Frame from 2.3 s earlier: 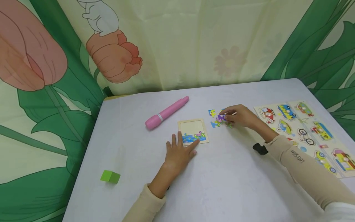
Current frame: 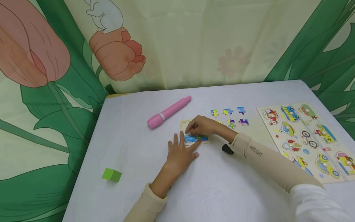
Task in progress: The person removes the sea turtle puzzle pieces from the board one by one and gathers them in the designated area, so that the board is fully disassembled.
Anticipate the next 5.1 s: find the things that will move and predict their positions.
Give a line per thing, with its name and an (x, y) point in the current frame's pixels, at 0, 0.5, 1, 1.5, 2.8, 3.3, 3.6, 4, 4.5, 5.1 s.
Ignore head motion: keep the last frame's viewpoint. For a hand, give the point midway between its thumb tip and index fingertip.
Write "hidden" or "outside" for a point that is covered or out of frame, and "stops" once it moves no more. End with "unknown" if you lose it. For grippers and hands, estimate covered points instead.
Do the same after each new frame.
blue corner puzzle piece: (189, 139) (189, 138) (190, 133) (212, 130) (223, 140) stops
blue and green edge puzzle piece: (196, 138) (196, 138) (196, 138) (196, 138) (196, 138) (196, 138) (196, 138) (195, 138) (196, 137) (232, 134)
right hand: (190, 135) (191, 134) (193, 128) (214, 125) (216, 132) (201, 134) (200, 135) (200, 138) (201, 134) (238, 131)

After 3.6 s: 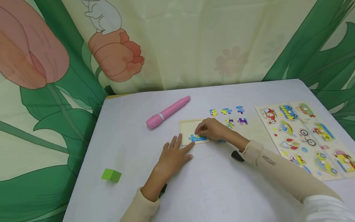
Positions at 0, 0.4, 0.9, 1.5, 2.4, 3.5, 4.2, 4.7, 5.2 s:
blue and green edge puzzle piece: (195, 138) (194, 137) (195, 136) (231, 133) (235, 137) hidden hidden (236, 137) (236, 137)
pink, green and blue corner puzzle piece: (203, 138) (203, 138) (203, 138) (203, 138) (203, 138) (203, 135) (203, 134) (233, 127) (250, 133)
right hand: (199, 135) (199, 138) (199, 134) (236, 130) (241, 135) (203, 135) (204, 134) (235, 124) (251, 130)

